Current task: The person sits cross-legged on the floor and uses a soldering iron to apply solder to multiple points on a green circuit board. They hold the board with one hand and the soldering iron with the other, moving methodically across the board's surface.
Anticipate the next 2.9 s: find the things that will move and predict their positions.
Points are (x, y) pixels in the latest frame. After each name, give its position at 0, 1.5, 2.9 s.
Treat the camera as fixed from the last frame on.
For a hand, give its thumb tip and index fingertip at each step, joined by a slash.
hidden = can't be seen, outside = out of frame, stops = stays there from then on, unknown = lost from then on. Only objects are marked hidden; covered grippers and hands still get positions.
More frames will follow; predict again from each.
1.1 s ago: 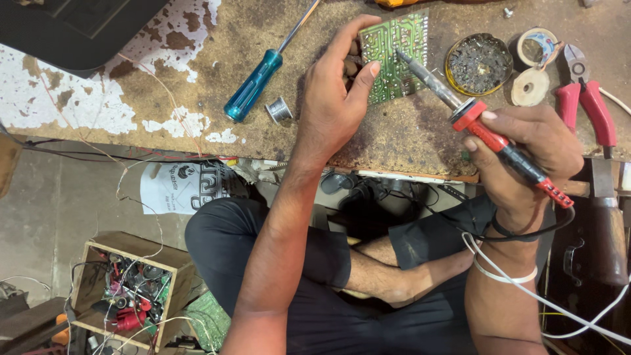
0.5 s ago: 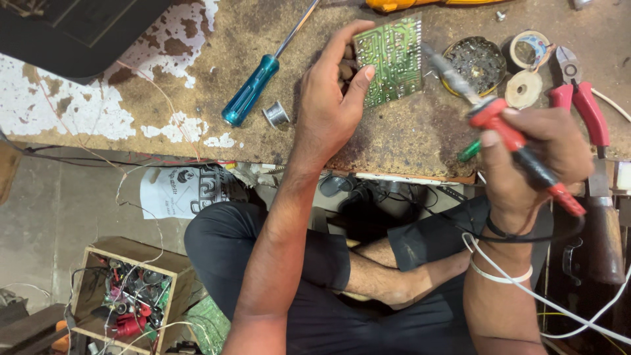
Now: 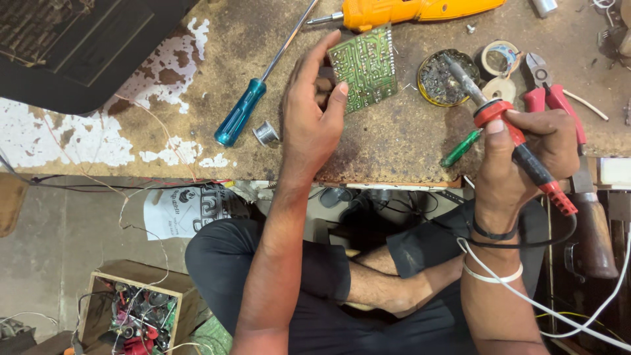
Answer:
green circuit board: (364, 68) (375, 72) (377, 73)
red and black soldering iron: (500, 118) (444, 131) (443, 133)
left hand: (343, 86)/(332, 33) (354, 85)/(342, 56) (356, 87)/(346, 59)
right hand: (495, 119)/(513, 124) (435, 147)/(455, 126) (433, 148)/(453, 128)

